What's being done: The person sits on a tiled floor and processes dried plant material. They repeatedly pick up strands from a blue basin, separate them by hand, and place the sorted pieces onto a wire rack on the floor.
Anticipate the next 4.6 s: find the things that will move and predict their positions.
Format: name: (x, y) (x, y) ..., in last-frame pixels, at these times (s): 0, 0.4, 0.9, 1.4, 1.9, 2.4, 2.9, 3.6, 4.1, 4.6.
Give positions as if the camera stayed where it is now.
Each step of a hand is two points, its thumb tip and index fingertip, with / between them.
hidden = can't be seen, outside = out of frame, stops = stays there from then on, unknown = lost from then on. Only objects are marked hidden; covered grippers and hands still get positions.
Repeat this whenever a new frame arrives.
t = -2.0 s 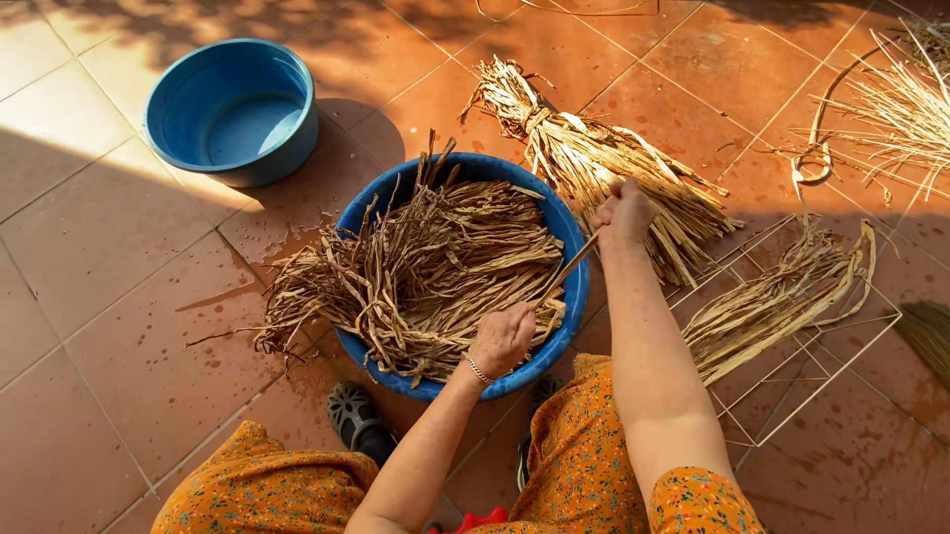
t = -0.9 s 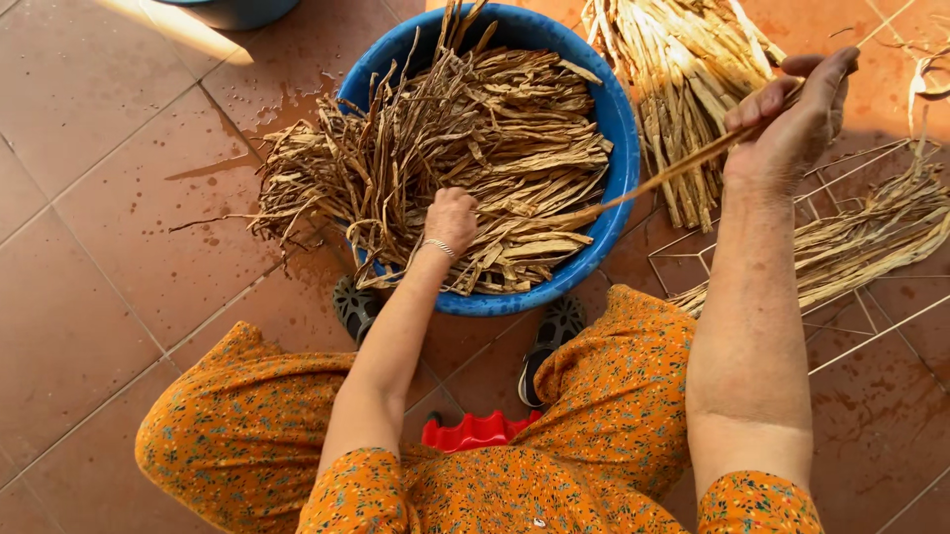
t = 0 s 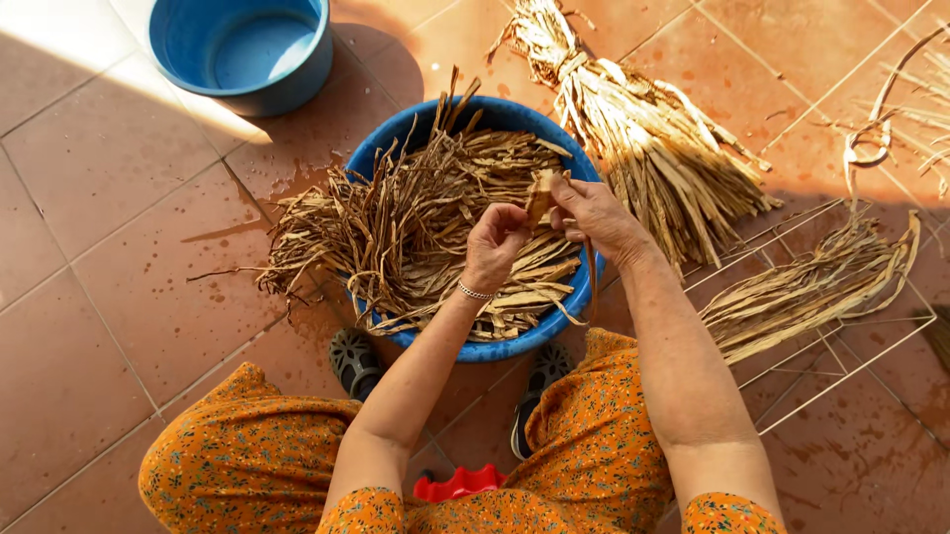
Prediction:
small bunch of dried plant strands: (579, 230) (582, 216) (559, 233) (589, 214) (606, 243) (634, 262) (647, 267) (635, 231) (600, 245) (572, 256)
left hand: (526, 230)/(521, 217) (542, 222)/(546, 200) (537, 194)/(549, 203) (585, 225)/(583, 235) (586, 277)/(581, 288) (535, 325)/(528, 334) (458, 312)/(452, 313) (504, 277)/(504, 261) (517, 238)/(522, 229) (532, 221)/(540, 214)
right hand: (551, 182)/(542, 202) (563, 172)/(556, 170) (548, 175)/(526, 187) (616, 161)/(601, 169) (666, 172)/(658, 177) (739, 190)/(732, 188) (807, 209)/(796, 211) (660, 149)/(654, 168) (576, 185)/(566, 198) (542, 193)/(535, 192)

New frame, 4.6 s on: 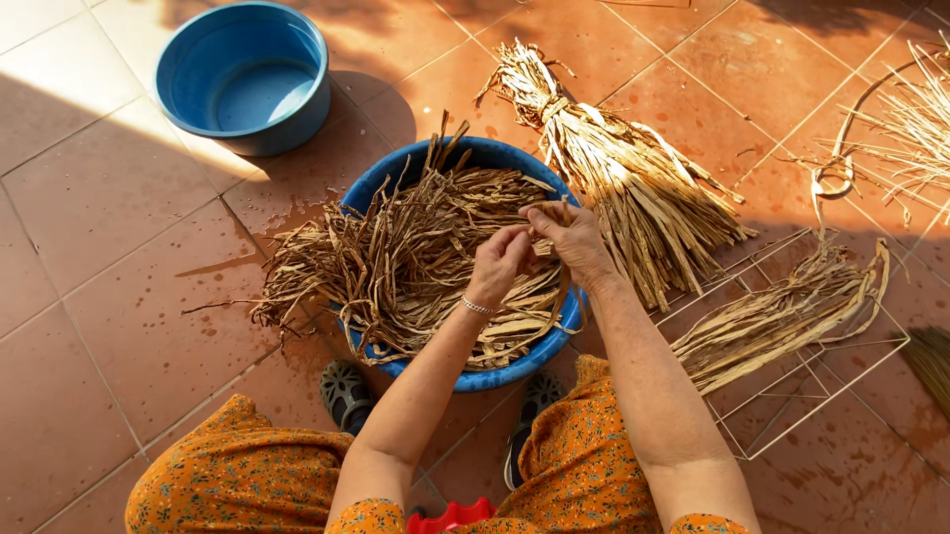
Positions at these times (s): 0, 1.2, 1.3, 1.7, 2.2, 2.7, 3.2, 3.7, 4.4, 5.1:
small bunch of dried plant strands: (564, 270) (564, 256) (564, 257) (590, 270) (644, 275) (614, 243) (602, 251) (554, 250) (559, 276) (614, 277)
left hand: (524, 237)/(531, 231) (541, 286)/(539, 295) (534, 292)/(532, 300) (511, 324)/(504, 331) (438, 323)/(436, 324) (483, 289)/(488, 283) (514, 269)/(515, 262) (509, 264)/(501, 249) (553, 225)/(552, 230) (590, 317)/(585, 323)
right hand: (534, 209)/(527, 209) (618, 180)/(611, 188) (622, 180)/(617, 188) (685, 199)/(683, 207) (777, 223)/(775, 234) (658, 171)/(638, 189) (586, 195)/(581, 208) (550, 191)/(535, 186) (562, 196)/(543, 209) (681, 202)/(668, 207)

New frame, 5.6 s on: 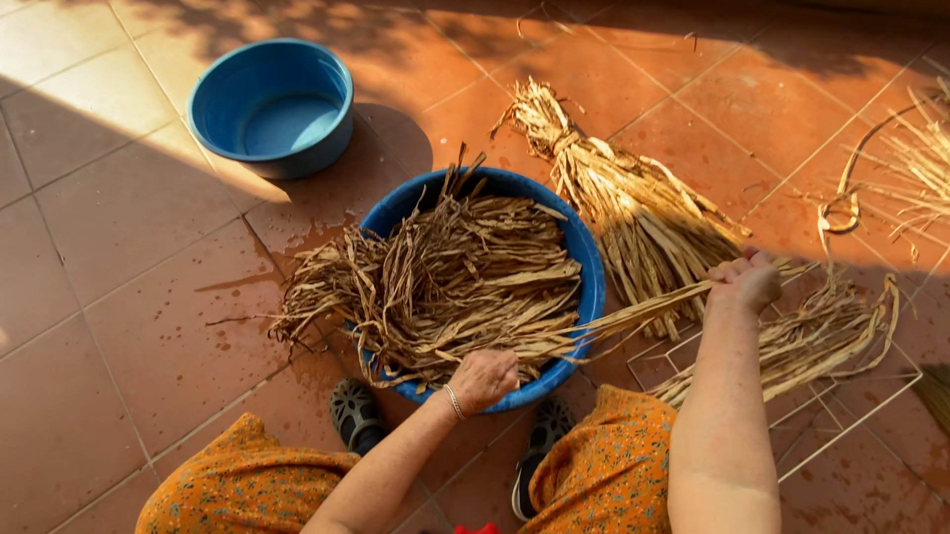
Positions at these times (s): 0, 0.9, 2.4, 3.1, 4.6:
small bunch of dried plant strands: (646, 310) (625, 280) (582, 245) (632, 274) (621, 263)
left hand: (513, 369)/(508, 370) (455, 369)/(453, 369) (575, 252)/(573, 254) (542, 307)/(534, 313) (454, 351)/(456, 336)
right hand: (765, 254)/(749, 256) (673, 214)/(652, 224) (586, 217)/(572, 229) (704, 207)/(683, 218) (655, 227)/(644, 234)

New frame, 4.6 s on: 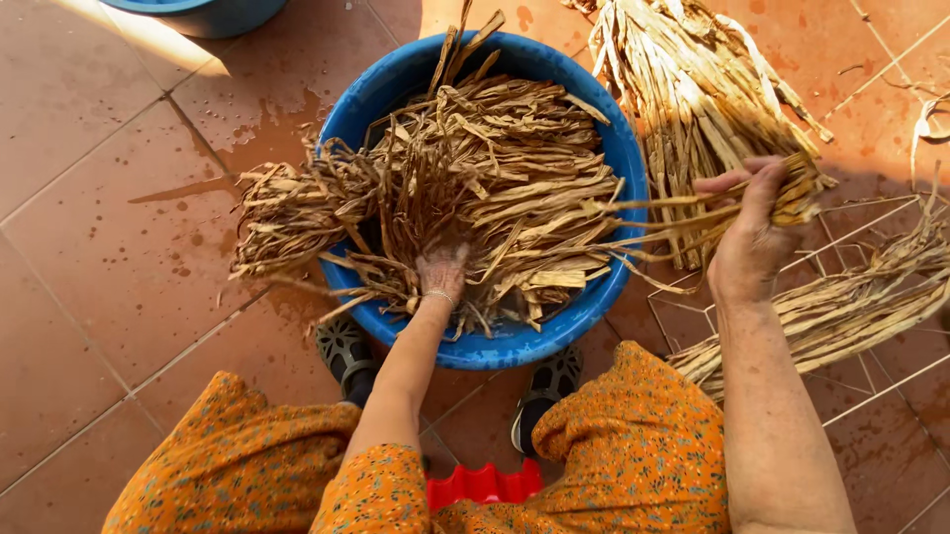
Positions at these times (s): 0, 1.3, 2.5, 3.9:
small bunch of dried plant strands: (705, 212) (706, 203) (658, 227) (514, 221)
large loose pile of dried plant strands: (442, 196) (444, 178) (423, 189) (421, 179)
left hand: (458, 258)/(460, 239) (408, 212)/(427, 195) (483, 310)/(500, 256) (512, 230)/(518, 224)
right hand: (777, 170)/(750, 171) (759, 146)/(749, 138) (650, 184)/(641, 181) (514, 221)/(517, 173)

